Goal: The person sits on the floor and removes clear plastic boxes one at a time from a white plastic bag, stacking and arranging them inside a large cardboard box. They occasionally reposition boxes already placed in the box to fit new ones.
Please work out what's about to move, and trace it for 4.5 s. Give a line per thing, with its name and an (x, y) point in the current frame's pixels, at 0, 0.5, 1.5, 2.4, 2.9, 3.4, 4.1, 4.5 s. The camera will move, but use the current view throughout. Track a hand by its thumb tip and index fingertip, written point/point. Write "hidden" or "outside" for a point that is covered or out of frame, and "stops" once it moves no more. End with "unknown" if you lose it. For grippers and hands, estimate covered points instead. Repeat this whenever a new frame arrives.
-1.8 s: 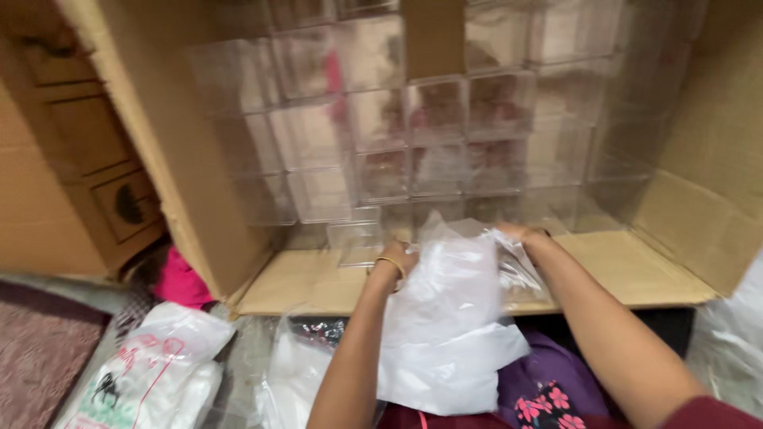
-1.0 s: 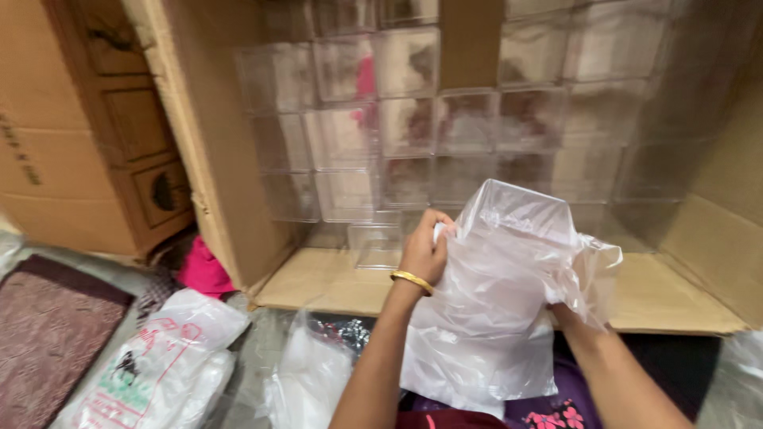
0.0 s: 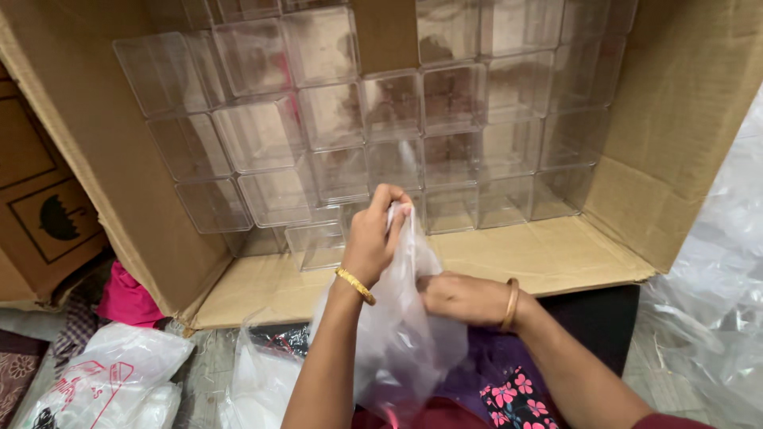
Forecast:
bunch of white plastic bags: (376, 328) (415, 307) (404, 333) (375, 328) (357, 349) (365, 313) (394, 338) (357, 344)
clear plastic box: (411, 340) (663, 157) hidden hidden hidden hidden hidden hidden
thin translucent plastic bag: (411, 316) (685, 153) hidden hidden hidden hidden hidden hidden
clear plastic box: (316, 242) (316, 242) (316, 242) (316, 242) (316, 242) (323, 240) (365, 245) (394, 362)
thin translucent plastic bag: hidden hidden hidden (377, 274) (370, 295) (326, 267) (369, 240) (387, 334)
left hand: (404, 204)/(399, 199) (385, 226)/(388, 222) (399, 257)/(408, 263) (351, 240)/(344, 248) (305, 276)/(307, 283) (296, 243)/(294, 244) (328, 260)/(334, 259) (379, 223)/(375, 241)
right hand: (426, 302)/(427, 306) (753, 163)/(733, 148) (373, 251)/(365, 234) (400, 236)/(395, 233) (421, 235)/(416, 248) (367, 227)/(345, 210) (392, 227)/(385, 225) (388, 288)/(373, 304)

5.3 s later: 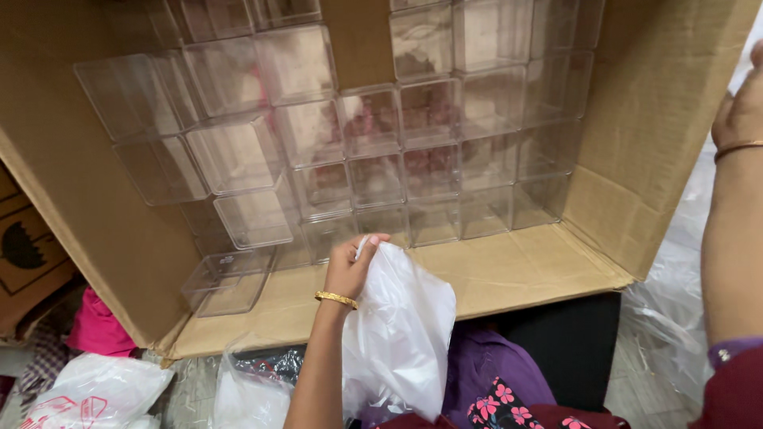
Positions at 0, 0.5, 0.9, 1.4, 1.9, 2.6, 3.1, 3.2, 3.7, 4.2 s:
bunch of white plastic bags: (397, 334) (397, 333) (398, 310) (405, 320) (399, 330) (311, 377) (330, 375) (347, 377) (368, 378) (366, 401)
clear plastic box: (229, 282) (229, 282) (229, 282) (229, 282) (229, 282) (229, 282) (265, 278) (295, 285) (368, 292) (418, 270)
thin translucent plastic bag: hidden hidden hidden hidden (393, 288) (301, 320) (349, 310) (374, 317) (430, 323) (405, 283)
left hand: (376, 239)/(387, 241) (400, 239)/(410, 236) (392, 234)/(388, 216) (386, 251)/(380, 252) (375, 255)/(385, 268) (217, 313)/(201, 316) (253, 312)/(250, 317) (275, 307)/(271, 314) (333, 286)/(339, 274) (315, 315)/(329, 308)
right hand: (695, 74)/(741, 37) (400, 256)/(388, 223) (407, 248)/(404, 247) (417, 250)/(410, 249) (409, 242)/(400, 245) (285, 284)/(281, 283) (320, 289)/(318, 271) (345, 284)/(339, 262) (419, 295)/(408, 260) (402, 303)/(397, 283)

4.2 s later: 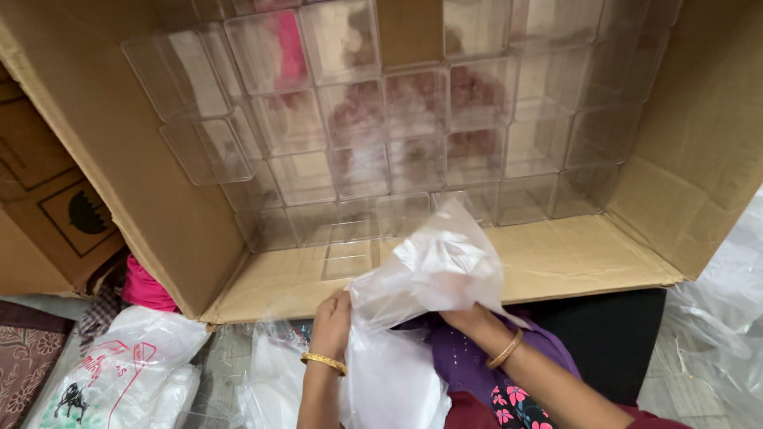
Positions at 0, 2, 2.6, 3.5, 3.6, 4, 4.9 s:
bunch of white plastic bags: (391, 375) (385, 357) (397, 355) (425, 361) (426, 363) (425, 375) (431, 379)
clear plastic box: (353, 248) (353, 248) (400, 272) (489, 264) (489, 266) (483, 270) (470, 269)
clear plastic box: (459, 224) (459, 224) (468, 232) (518, 224) stops
left hand: (347, 291)/(360, 285) (386, 287)/(380, 286) (394, 290)/(386, 287) (467, 318)/(459, 234) (467, 320)/(458, 236) (465, 327)/(456, 240) (465, 304)/(444, 231)
right hand: (430, 287)/(427, 267) (588, 130)/(588, 96) (445, 209)/(442, 195) (482, 319)/(492, 219) (480, 326)/(487, 226) (482, 330)/(492, 228) (458, 317)/(467, 227)

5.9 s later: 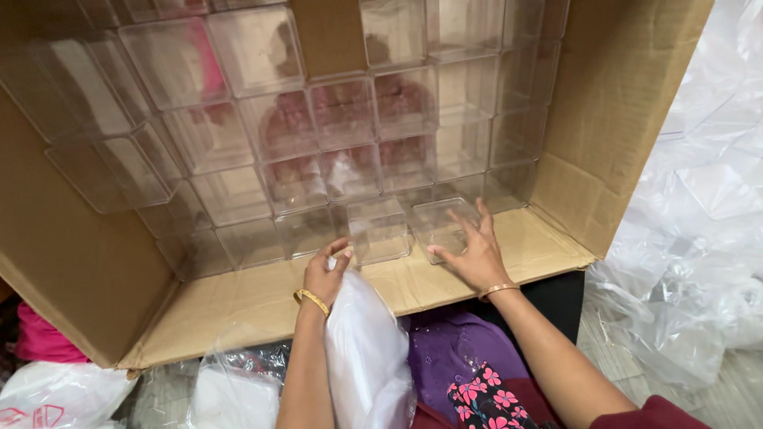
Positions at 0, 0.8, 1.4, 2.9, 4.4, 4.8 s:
bunch of white plastic bags: (366, 352) (366, 356) (370, 371) (363, 359) (358, 364) (333, 356)
clear plastic box: (444, 226) (392, 267) (388, 270) (393, 285) stops
left hand: (348, 254)/(343, 242) (338, 256)/(337, 247) (343, 257)/(345, 246) (332, 249)/(341, 252) (329, 251)/(338, 252) (273, 272)/(266, 265)
right hand: (432, 251)/(450, 212) (403, 281)/(411, 236) (413, 243)/(406, 232) (430, 229)/(413, 236) stops

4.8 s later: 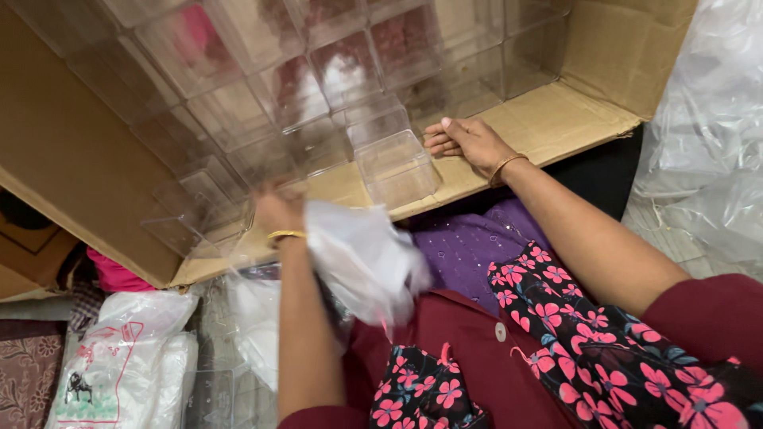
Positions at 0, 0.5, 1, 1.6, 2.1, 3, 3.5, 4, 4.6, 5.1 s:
bunch of white plastic bags: (364, 260) (382, 251) (399, 265) (208, 340) (260, 304) (277, 293) stops
clear plastic box: (209, 214) (209, 214) (209, 214) (209, 214) (214, 202) (328, 175) (305, 182) (305, 187) (315, 189) (329, 189)
clear plastic lid: hidden hidden (373, 157) (491, 112) (477, 115) (404, 100) (314, 174) (319, 178) (329, 181) (350, 182)
left hand: (293, 188)/(285, 182) (297, 214)/(294, 214) (340, 201)/(345, 195) (179, 265)/(132, 258) (246, 205)/(152, 198) (285, 188)/(304, 145) (291, 202)/(319, 149) (291, 203)/(320, 148) (301, 196)/(330, 151) (316, 196)/(341, 161)
right hand: (446, 119)/(430, 132) (448, 120)/(432, 128) (365, 220)/(350, 146) (461, 118)/(513, 58) (443, 136)/(477, 70) (402, 157)/(402, 40) (352, 229)/(285, 120) (359, 228)/(296, 128) (365, 231)/(309, 135) (367, 231)/(324, 137)

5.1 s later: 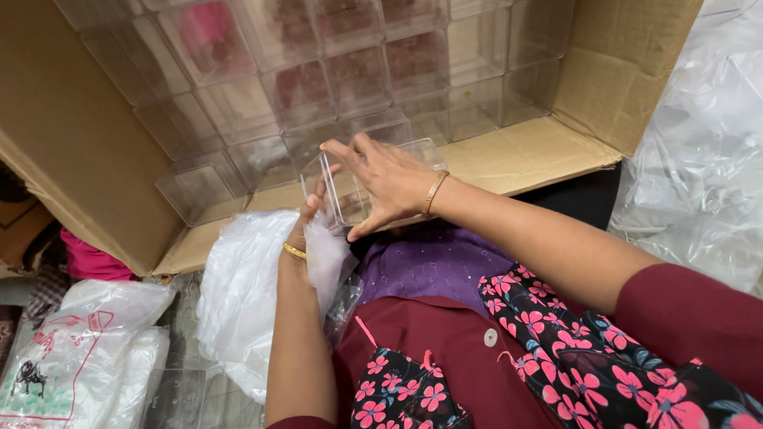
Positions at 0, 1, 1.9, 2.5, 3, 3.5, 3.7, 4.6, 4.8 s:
bunch of white plastic bags: (256, 296) (280, 286) (281, 294) (284, 295) (282, 295) (286, 290) stops
clear plastic box: (328, 191) (394, 143) (472, 133) (418, 185) (406, 190) stops
clear plastic lid: (346, 188) (390, 124) (466, 117) (418, 173) (405, 177) (405, 178) stops
left hand: (310, 199)/(337, 168) (380, 183)/(362, 126) (366, 194)/(355, 181) (363, 191)/(359, 176) (357, 187)/(363, 176) (357, 188)/(363, 179) (356, 189)/(362, 182) stops
right hand: (356, 238)/(326, 143) (414, 161)/(402, 111) (483, 147)/(489, 113) (428, 218)/(433, 167) (429, 210)/(453, 142) (428, 205)/(440, 140) (427, 205)/(434, 146) (449, 160)/(434, 142) (449, 159)/(432, 145)

